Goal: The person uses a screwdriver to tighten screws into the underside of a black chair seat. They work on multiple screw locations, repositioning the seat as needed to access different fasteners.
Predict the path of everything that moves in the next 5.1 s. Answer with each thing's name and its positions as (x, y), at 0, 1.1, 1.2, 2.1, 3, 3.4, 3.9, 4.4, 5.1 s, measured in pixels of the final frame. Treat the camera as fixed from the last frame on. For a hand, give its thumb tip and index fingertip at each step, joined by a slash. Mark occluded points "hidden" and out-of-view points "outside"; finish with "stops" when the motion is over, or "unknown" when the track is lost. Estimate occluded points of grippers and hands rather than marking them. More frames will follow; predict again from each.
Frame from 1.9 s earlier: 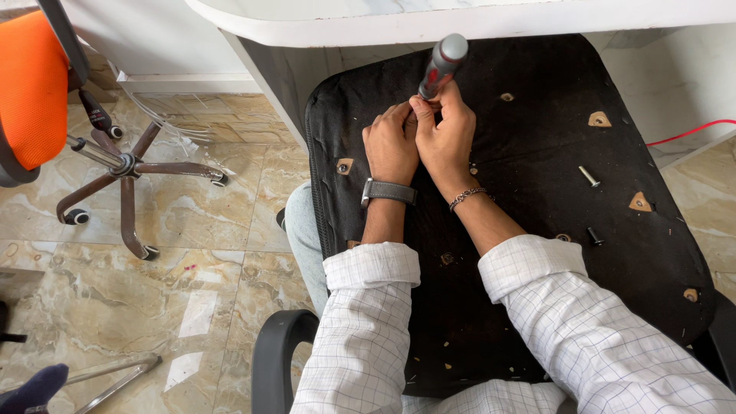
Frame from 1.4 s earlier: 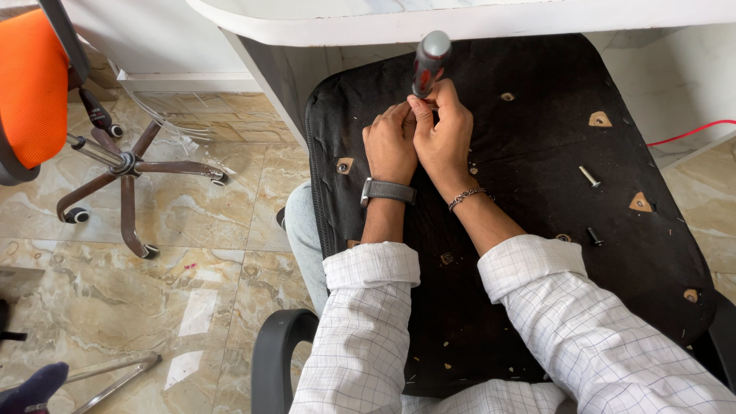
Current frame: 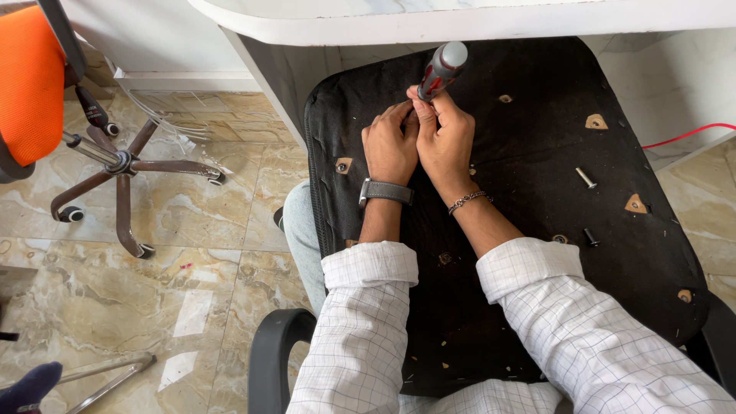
red and black screwdriver: (440, 71) (408, 66) (406, 75) (425, 67) (440, 67) (426, 74) (423, 68) (425, 64) (439, 72)
left hand: (417, 110)/(414, 105) (412, 106)/(412, 102) (413, 109)/(414, 110) (418, 107)/(416, 107) (418, 106)/(418, 100) (417, 108)/(417, 114) (417, 106)/(416, 112) (415, 108)/(415, 121) (417, 107)/(415, 118)

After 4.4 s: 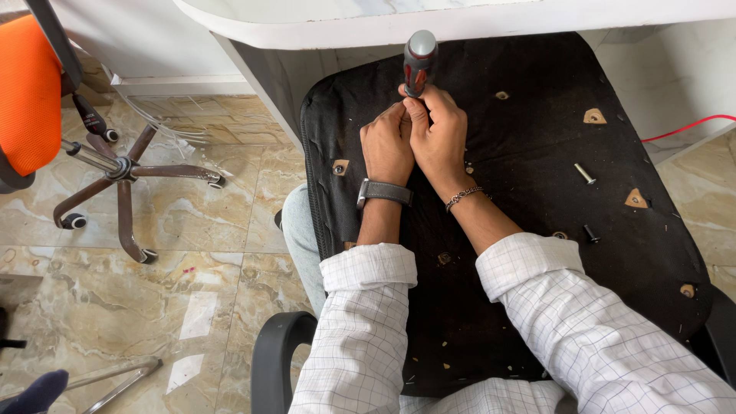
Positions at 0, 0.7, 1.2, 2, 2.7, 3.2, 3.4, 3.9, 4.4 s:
red and black screwdriver: (419, 63) (433, 71) (433, 71) (420, 65) (412, 73) (406, 74) (427, 72) (435, 68) (430, 64)
left hand: (410, 108)/(411, 121) (413, 107)/(411, 118) (415, 107)/(412, 120) (411, 105)/(412, 113) (411, 110)/(410, 109) (411, 110)/(411, 113) (410, 111)/(411, 114) (408, 112)/(410, 114) (413, 106)/(413, 103)
right hand: (403, 96)/(404, 93) (407, 96)/(418, 100) (410, 96)/(420, 97) (406, 98)/(404, 94) (401, 101)/(407, 103) (401, 101)/(408, 104) (402, 99)/(415, 104) (399, 95)/(415, 100) (413, 101)/(418, 75)

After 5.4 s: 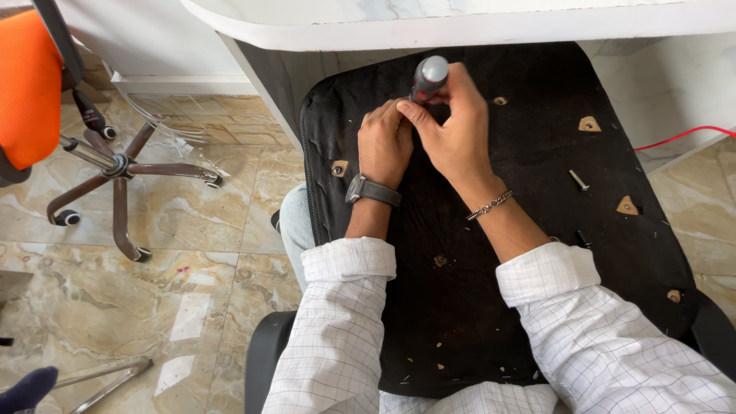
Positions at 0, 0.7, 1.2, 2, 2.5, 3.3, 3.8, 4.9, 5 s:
red and black screwdriver: (428, 80) (418, 94) (497, 75) (507, 50) (499, 48) (483, 65) (476, 64) (449, 72) (438, 79)
silver screw: hidden hidden (413, 95) (406, 101) (402, 104) (403, 107) (407, 109) (408, 109) hidden
left hand: (406, 113)/(411, 108) (403, 114)/(409, 110) (424, 103)/(417, 79) (422, 94)/(418, 94) (419, 103)/(411, 102) (418, 107)/(411, 102) (423, 111)/(418, 102) (416, 118)/(411, 105) (415, 106)/(413, 96)
right hand: (395, 102)/(421, 87) (401, 114)/(407, 96) (441, 78)/(461, 69) (459, 64)/(472, 62) (452, 64)/(463, 61) (436, 77)/(445, 78) (429, 77)/(439, 80) (410, 84)/(427, 89) (402, 89)/(423, 92)

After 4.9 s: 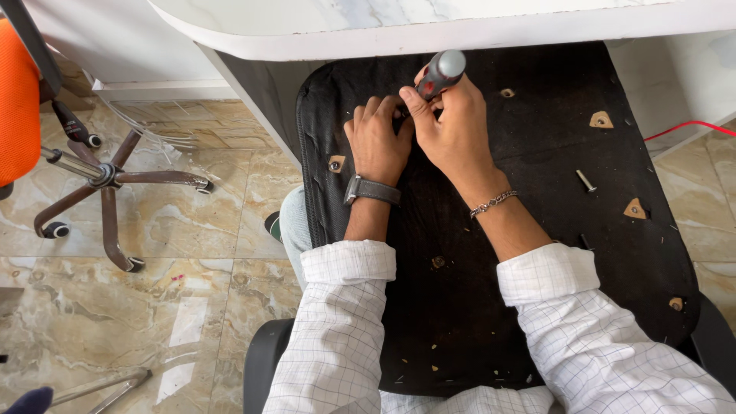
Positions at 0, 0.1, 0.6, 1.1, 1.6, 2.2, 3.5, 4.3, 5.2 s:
red and black screwdriver: (437, 77) (427, 85) (434, 80) (424, 81) (431, 87) (607, 86) (639, 197) (547, 216) (593, 233)
black chair seat: (486, 212) (486, 212) (486, 212) (486, 212) (486, 212) (486, 212) (469, 236) (467, 233) (462, 231)
silver screw: (398, 113) hidden hidden hidden hidden hidden (393, 127) stops
left hand: (407, 122)/(401, 109) (405, 110)/(402, 100) (414, 106)/(417, 105) (407, 111)/(415, 101) (411, 112)/(414, 108) (426, 115)/(429, 98) (298, 180)/(280, 185) (403, 121)/(388, 128) (436, 118)/(430, 114)
right hand: (398, 91)/(416, 95) (390, 97)/(412, 98) (398, 100)/(422, 89) (402, 104)/(400, 83) (411, 115)/(408, 95) (538, 85)/(556, 84) (620, 208)/(634, 197) (537, 227)/(547, 204) (579, 238)/(606, 240)

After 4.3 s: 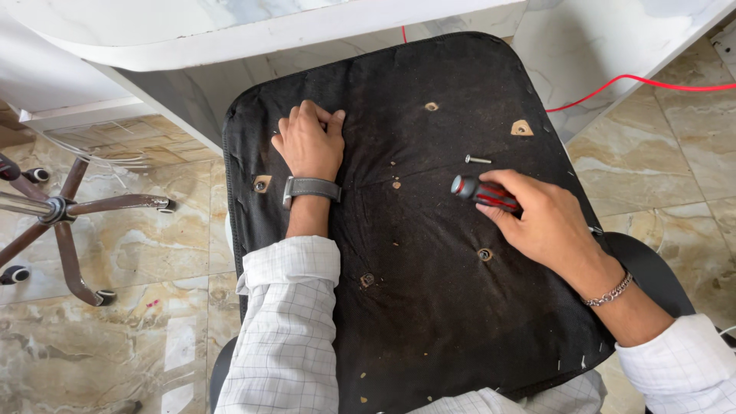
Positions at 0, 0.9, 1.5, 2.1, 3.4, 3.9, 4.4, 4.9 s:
red and black screwdriver: (488, 193) (534, 203) (574, 146) (525, 62) (516, 85) (526, 92) (513, 85) (477, 83)
silver screw: (477, 160) (477, 160) (465, 133) (454, 106) (436, 101) (434, 102) (437, 101) hidden
left hand: (341, 113)/(327, 123) (367, 108)/(360, 104) (530, 159)/(541, 143) (441, 112)/(443, 101) (437, 109)/(433, 96) (438, 107)/(434, 99) (448, 105)/(443, 96) (437, 105)/(440, 97)
right hand: (480, 205)/(486, 181) (522, 210)/(548, 208) (549, 153)/(567, 171) (503, 74)/(513, 82) (487, 83)/(493, 74) (498, 88)/(507, 78) (482, 86)/(494, 74) (446, 96)/(472, 59)

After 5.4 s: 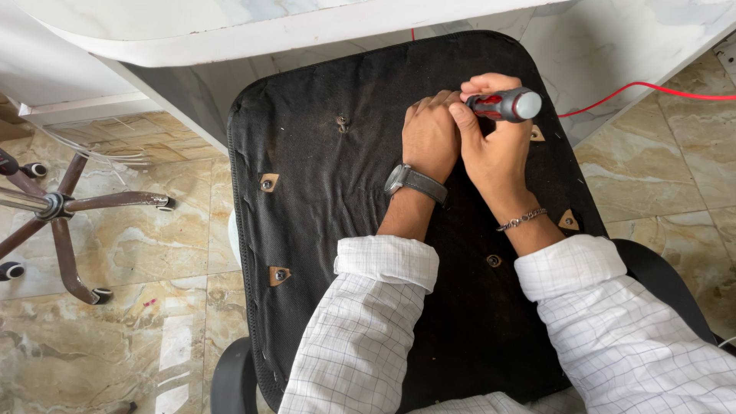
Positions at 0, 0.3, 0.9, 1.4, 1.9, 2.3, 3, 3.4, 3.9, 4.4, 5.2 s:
red and black screwdriver: (501, 105) (501, 106) (510, 101) (508, 96) (500, 97) (504, 97) (498, 97) (502, 105) (514, 95) (516, 101) (505, 92)
right hand: (449, 106)/(473, 84) (460, 109)/(476, 101) (464, 105)/(486, 92) (466, 105)/(489, 86) (464, 107)/(483, 77) (462, 104)/(482, 86) (461, 105)/(479, 79) (466, 112)/(486, 78) (472, 101)/(487, 83) (473, 103)/(492, 82) (468, 105)/(478, 79)

